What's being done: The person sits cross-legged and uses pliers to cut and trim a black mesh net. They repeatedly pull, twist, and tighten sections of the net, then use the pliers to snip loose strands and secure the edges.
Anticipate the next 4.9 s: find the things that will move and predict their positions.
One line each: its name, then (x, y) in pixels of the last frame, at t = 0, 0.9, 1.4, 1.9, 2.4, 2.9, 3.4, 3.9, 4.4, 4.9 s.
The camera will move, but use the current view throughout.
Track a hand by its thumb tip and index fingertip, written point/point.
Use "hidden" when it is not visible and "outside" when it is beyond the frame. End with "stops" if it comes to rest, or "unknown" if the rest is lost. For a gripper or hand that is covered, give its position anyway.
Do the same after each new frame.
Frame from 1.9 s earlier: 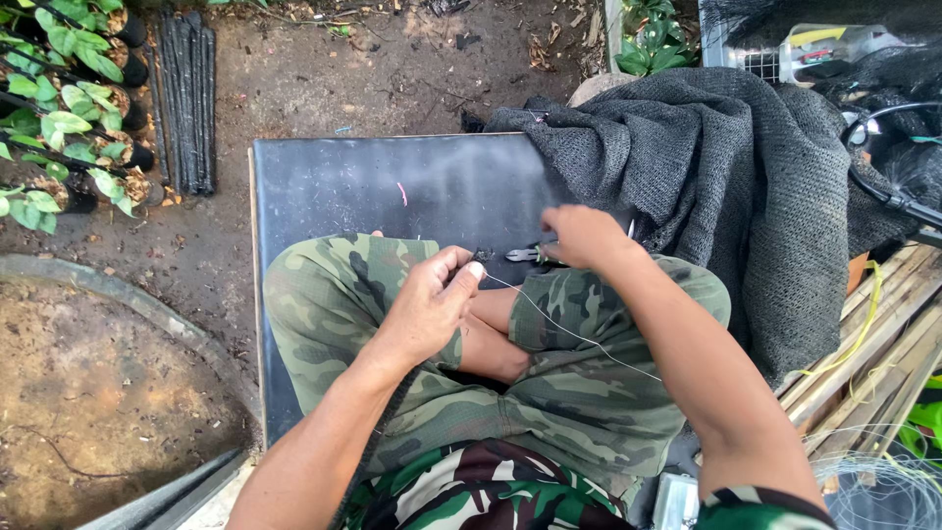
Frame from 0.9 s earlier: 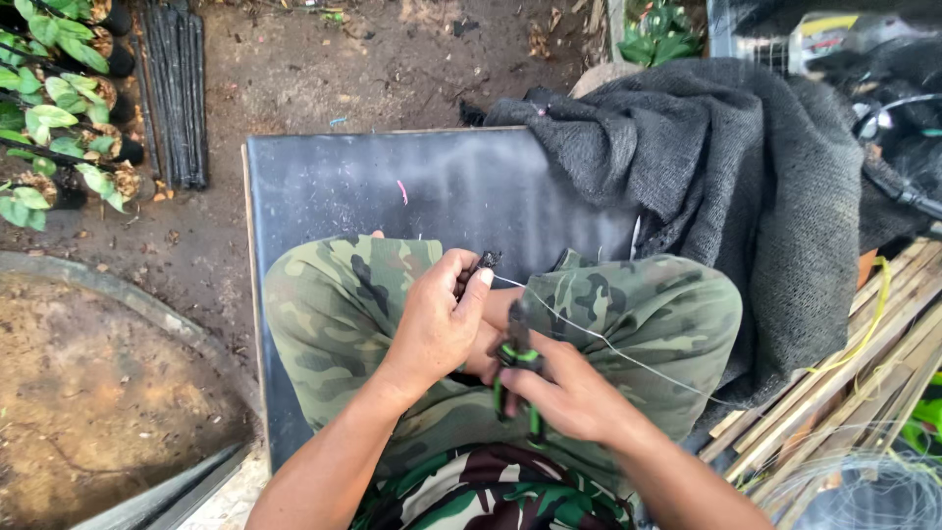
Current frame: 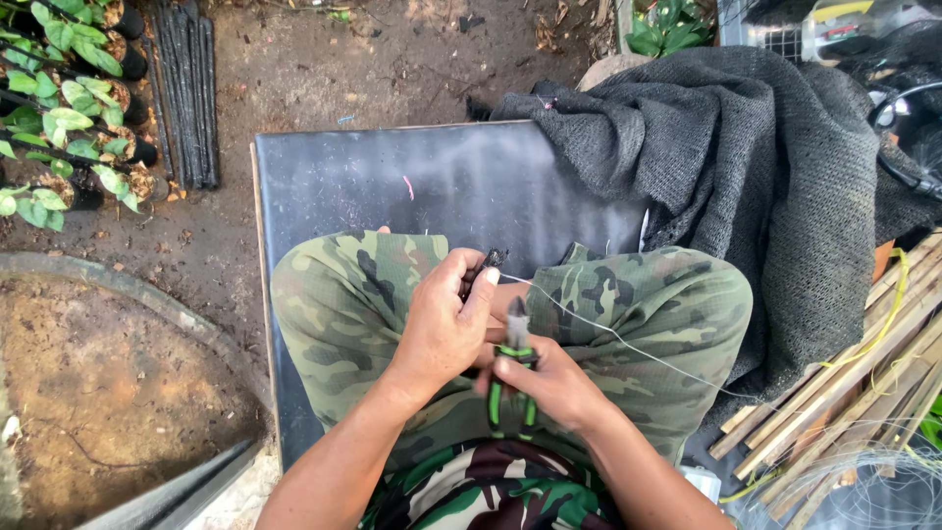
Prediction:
green and black pliers: (514, 361) (522, 350) (502, 328) (501, 324) (503, 318) (513, 317) (510, 328) (505, 345) (498, 363) (485, 368)
stick wrapped in black mesh net: (475, 274) (477, 272) (476, 271) (475, 270) (478, 270) (478, 266) (464, 275) (468, 280) (446, 300) (437, 313)
left hand: (492, 273)/(484, 269) (492, 272)/(488, 267) (491, 268)/(485, 265) (490, 267)/(486, 265) (495, 265)/(487, 260) (489, 261)/(483, 254) (485, 269)/(486, 272) (486, 275)/(485, 275) (461, 302)/(452, 282) (449, 314)/(436, 290)
right hand: (493, 364)/(474, 352) (515, 368)/(504, 371) (487, 335)/(484, 353) (490, 332)/(487, 352) (493, 330)/(475, 341) (502, 323)/(494, 334) (505, 340)/(482, 342) (506, 366)/(478, 377) (497, 386)/(477, 403) (479, 391)/(463, 402)

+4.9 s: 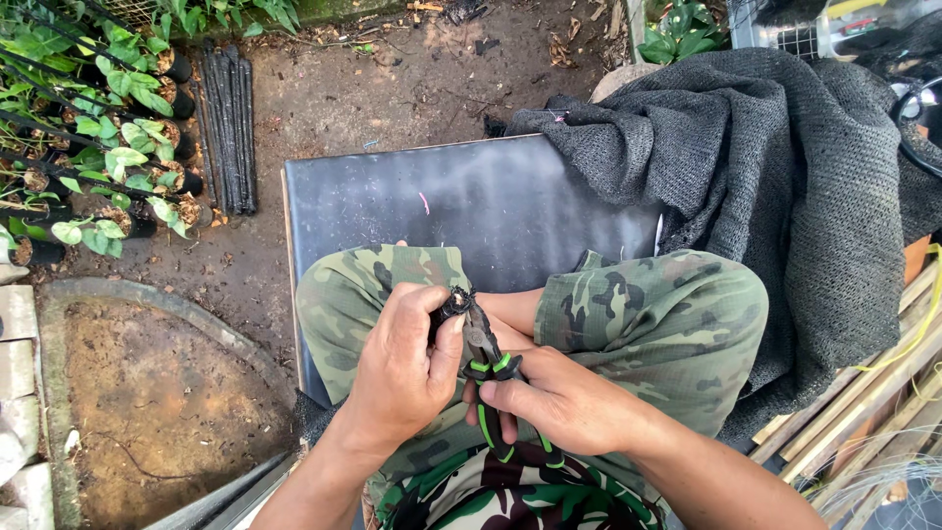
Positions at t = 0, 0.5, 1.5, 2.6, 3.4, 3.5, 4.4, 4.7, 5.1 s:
green and black pliers: (493, 370) (484, 362) (534, 342) (545, 312) (528, 309) (534, 311) (537, 297) (543, 305) (537, 307)
stick wrapped in black mesh net: (443, 315) (439, 310) (464, 318) (456, 303) (452, 296) (457, 299) (460, 283) (460, 284) (458, 292)
left hand: (456, 317)/(442, 293) (452, 313)/(438, 291) (468, 327)/(486, 325) (476, 306)/(469, 292) (470, 292)/(468, 281) (474, 295)/(471, 280) (469, 289)/(472, 284) (472, 290)/(477, 288) (478, 295)/(476, 290)
right hand: (486, 391)/(471, 402) (473, 384)/(472, 392) (527, 379)/(560, 340) (559, 342)/(573, 294) (531, 333)/(531, 290) (539, 337)/(539, 292) (560, 322)/(556, 273) (545, 330)/(585, 302) (537, 329)/(569, 313)

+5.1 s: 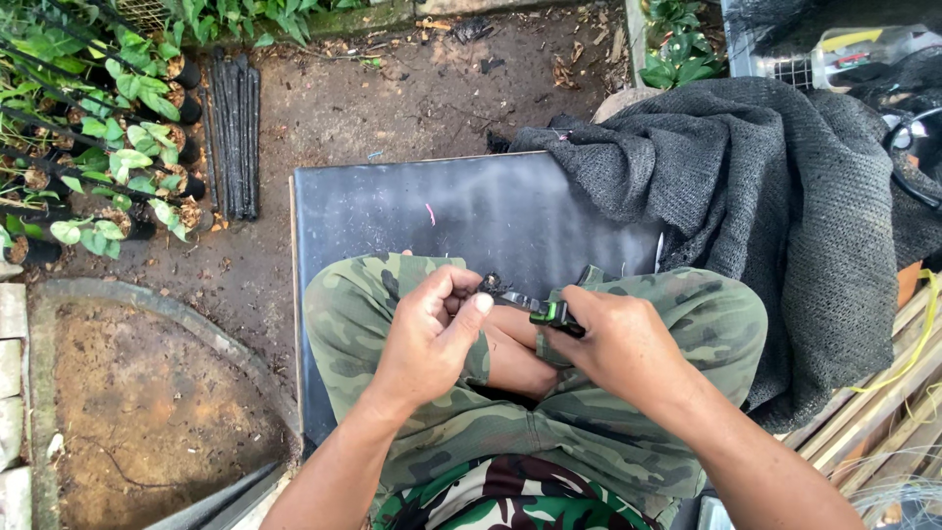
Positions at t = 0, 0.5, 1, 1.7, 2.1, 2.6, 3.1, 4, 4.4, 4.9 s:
green and black pliers: (546, 312) (531, 307) (535, 320) (543, 298) (539, 305) (541, 313) (520, 359) (511, 362) stops
stick wrapped in black mesh net: (471, 294) (458, 284) (462, 283) (466, 281) (464, 276) (463, 276) (435, 344) (438, 361) stops
left hand: (491, 298)/(488, 292) (484, 281)/(473, 275) (481, 285)/(478, 289) (485, 284)/(477, 289) (477, 276)/(472, 282) (479, 277)/(468, 284) (470, 285)/(481, 286) (477, 294)/(494, 303) stops
right hand: (545, 333)/(578, 319) (543, 333)/(558, 306) (537, 341)/(561, 310) (574, 314)/(573, 294) (555, 335)/(574, 308) (546, 340)/(596, 321) (520, 400)/(511, 384) (515, 404)/(486, 372) (518, 405)/(475, 355) (519, 404)/(473, 360)

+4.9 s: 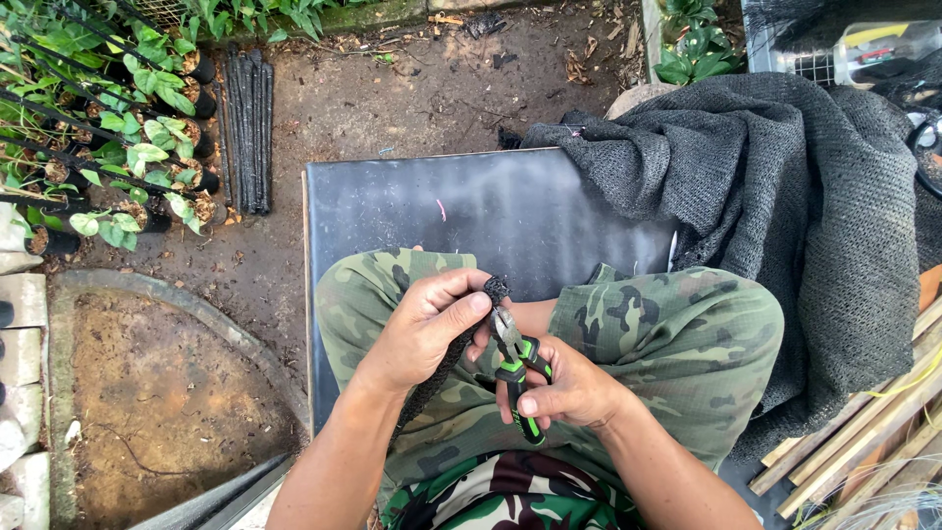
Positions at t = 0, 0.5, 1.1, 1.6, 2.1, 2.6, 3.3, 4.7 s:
green and black pliers: (520, 365) (537, 351) (548, 358) (548, 351) (560, 346) (581, 352) (556, 336) (550, 324)
stick wrapped in black mesh net: (443, 364) (453, 351) (460, 363) (465, 331) (472, 322) (458, 354) (462, 387) (468, 389)
left hand: (485, 296)/(502, 307) (489, 302)/(499, 301) (499, 308)/(512, 317) (488, 299)/(502, 297) (500, 320)/(504, 310) (486, 302)/(508, 285) (500, 309)/(527, 288) (495, 294)/(515, 275)
right hand: (526, 407)/(480, 361) (530, 390)/(539, 379) (549, 396)/(540, 383) (547, 383)/(551, 375) (550, 371)/(540, 361) (568, 372)/(571, 329) (553, 352)/(562, 311) (552, 352)/(569, 299)

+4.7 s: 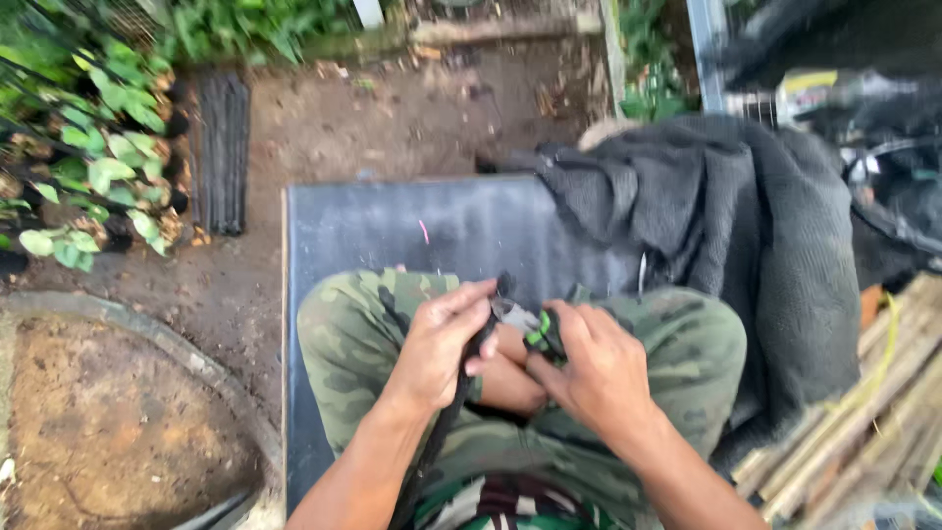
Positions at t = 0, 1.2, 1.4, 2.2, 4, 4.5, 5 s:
green and black pliers: (536, 328) (557, 324) (568, 334) (544, 315) (553, 294) hidden hidden
stick wrapped in black mesh net: (456, 395) (449, 401) (450, 395) (444, 393) (336, 143) (351, 143) (331, 291)
right hand: (537, 356)/(553, 305) (542, 340)/(556, 307) (549, 347)/(567, 311) (539, 351)/(559, 305) (476, 312)/(475, 289) (507, 297)/(511, 274) (541, 316)/(538, 287)

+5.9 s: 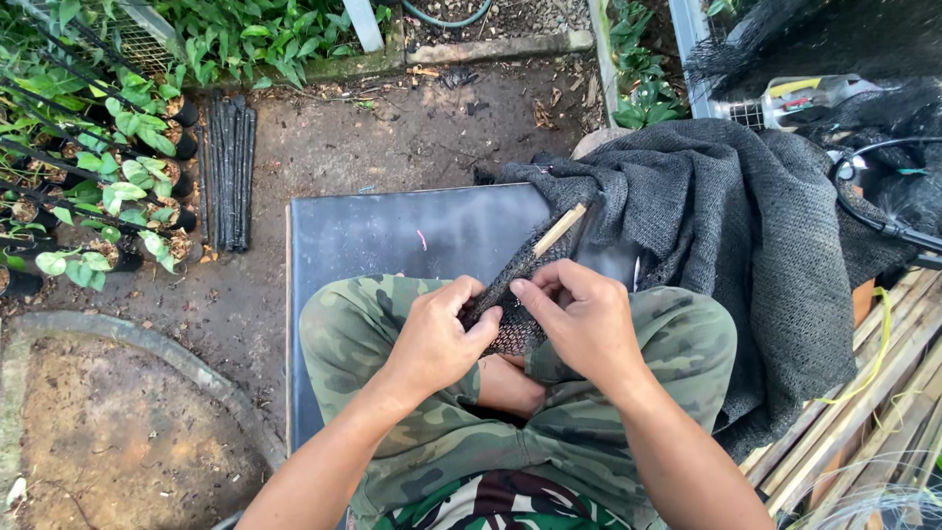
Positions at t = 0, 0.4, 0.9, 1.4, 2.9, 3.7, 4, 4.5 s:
stick wrapped in black mesh net: (474, 309) (472, 315) (469, 336) (461, 330) (485, 350) (481, 351) (480, 352) (489, 351)
left hand: (494, 311)/(481, 301) (500, 313)/(489, 309) (501, 298)/(500, 300) (503, 284)/(512, 279) (510, 297)/(512, 287) (519, 304)/(517, 284) (521, 307)/(520, 286) (527, 315)/(527, 301)
right hand: (518, 291)/(534, 288) (528, 285)/(543, 289) (531, 317)/(536, 332) (545, 297)/(533, 296) (528, 267)/(536, 256) (528, 256)/(540, 247) (530, 255)/(541, 244) (540, 245)/(545, 251)

